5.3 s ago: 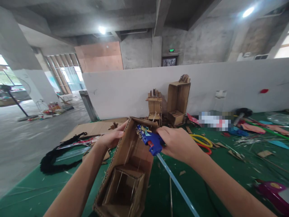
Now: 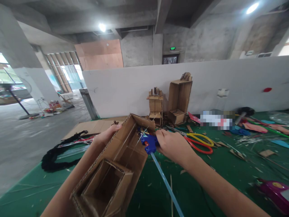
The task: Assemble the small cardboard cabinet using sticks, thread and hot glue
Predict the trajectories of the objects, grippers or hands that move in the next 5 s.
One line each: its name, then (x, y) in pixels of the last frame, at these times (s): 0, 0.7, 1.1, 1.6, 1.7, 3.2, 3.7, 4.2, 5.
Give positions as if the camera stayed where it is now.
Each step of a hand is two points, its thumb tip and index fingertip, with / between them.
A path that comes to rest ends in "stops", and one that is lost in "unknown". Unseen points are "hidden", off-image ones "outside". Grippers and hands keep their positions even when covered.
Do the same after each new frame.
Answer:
small cardboard cabinet with inner box: hidden hidden (117, 167) (118, 167) (118, 167) (119, 164) (130, 146) (134, 148) (139, 143)
blue hot glue gun: (149, 142) (149, 142) (150, 143) (150, 144) (150, 145) (151, 143) (161, 137) (166, 153) (164, 158)
right hand: (155, 143)/(157, 136) (159, 141)/(157, 136) (157, 144)/(157, 138) (157, 144)/(157, 138) (157, 145)/(158, 139) (161, 142)/(159, 137) (169, 137)/(164, 127) (174, 156)/(170, 146) (155, 126)/(146, 114)

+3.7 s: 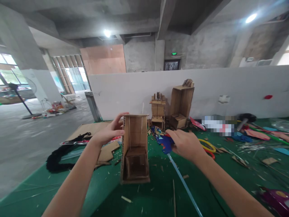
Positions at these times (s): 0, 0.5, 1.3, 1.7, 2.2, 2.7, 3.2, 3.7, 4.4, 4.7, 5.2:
small cardboard cabinet with inner box: (135, 149) (140, 151) (145, 146) (145, 147) (145, 152) stops
blue hot glue gun: (164, 141) (169, 157) (167, 162) stops
left hand: (125, 131)/(129, 114) (129, 142)/(132, 120) (135, 137)/(136, 120) (137, 138)/(138, 121) (134, 145)/(139, 124) (134, 145)/(139, 124) (135, 146)/(142, 122) (147, 159)/(148, 153) (152, 137)/(152, 148) (152, 137)/(149, 151) (153, 137)/(150, 151)
right hand: (173, 141)/(167, 132) (177, 161)/(173, 151) (161, 131)/(152, 120) (165, 129)/(154, 119) (163, 125)/(157, 118) (165, 127)/(164, 126) (165, 127)/(161, 121) (160, 126)/(159, 121) (157, 125)/(162, 121) (159, 126)/(163, 128) (160, 133)/(153, 129)

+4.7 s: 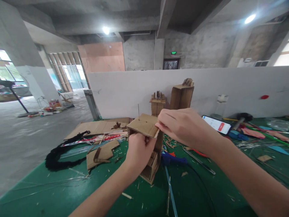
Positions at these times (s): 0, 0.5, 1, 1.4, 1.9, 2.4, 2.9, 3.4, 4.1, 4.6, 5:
left hand: (153, 135)/(150, 149) (154, 135)/(151, 149) (153, 134)/(152, 146) (151, 134)/(151, 140) (148, 136)/(142, 134) (151, 132)/(157, 123) (151, 128)/(154, 123) (152, 127)/(155, 123) (152, 126)/(155, 123) (149, 123)/(152, 119) (149, 124)/(149, 121)
right hand: (160, 123)/(165, 126) (162, 130)/(154, 127) (158, 128)/(154, 130) (158, 129)/(153, 131) (162, 131)/(158, 130) (164, 131)/(159, 130) (163, 130)/(163, 134) (162, 126)/(162, 126) (157, 127)/(158, 124) (153, 126)/(155, 128) (150, 125)/(150, 129)

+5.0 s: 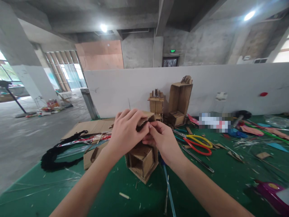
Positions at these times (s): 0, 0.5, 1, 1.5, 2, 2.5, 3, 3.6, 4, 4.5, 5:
small cardboard cabinet with inner box: (143, 148) (142, 148) (141, 147) (140, 144) (138, 164) (145, 168) (147, 168) (148, 168) (148, 168) stops
left hand: (146, 122)/(146, 120) (146, 122)/(147, 120) (142, 122)/(144, 122) (135, 119)/(139, 118) (131, 115)/(132, 114) (139, 127)/(142, 122) (142, 126)/(146, 122) (141, 126)/(147, 124) (142, 127)/(150, 118) (141, 127)/(150, 112) (140, 126)/(151, 112)
right hand: (146, 123)/(147, 127) (144, 128)/(143, 129) (142, 131)/(138, 129) (137, 137)/(134, 126) (148, 131)/(143, 122) (148, 125)/(145, 120) (152, 125)/(148, 123) (153, 124)/(149, 125) (153, 124)/(148, 125) (148, 130)/(146, 129) (146, 129)/(144, 128)

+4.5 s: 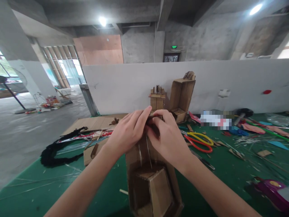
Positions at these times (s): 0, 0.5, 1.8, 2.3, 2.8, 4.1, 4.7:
left hand: (142, 123)/(152, 108) (142, 122)/(154, 108) (144, 124)/(155, 115) (142, 123)/(149, 104) (142, 123)/(148, 117) stops
right hand: (150, 126)/(148, 125) (147, 126)/(145, 124) (150, 126)/(148, 122) (150, 125)/(148, 125) (152, 121)/(149, 117) (156, 120)/(152, 119) (155, 119)/(152, 120)

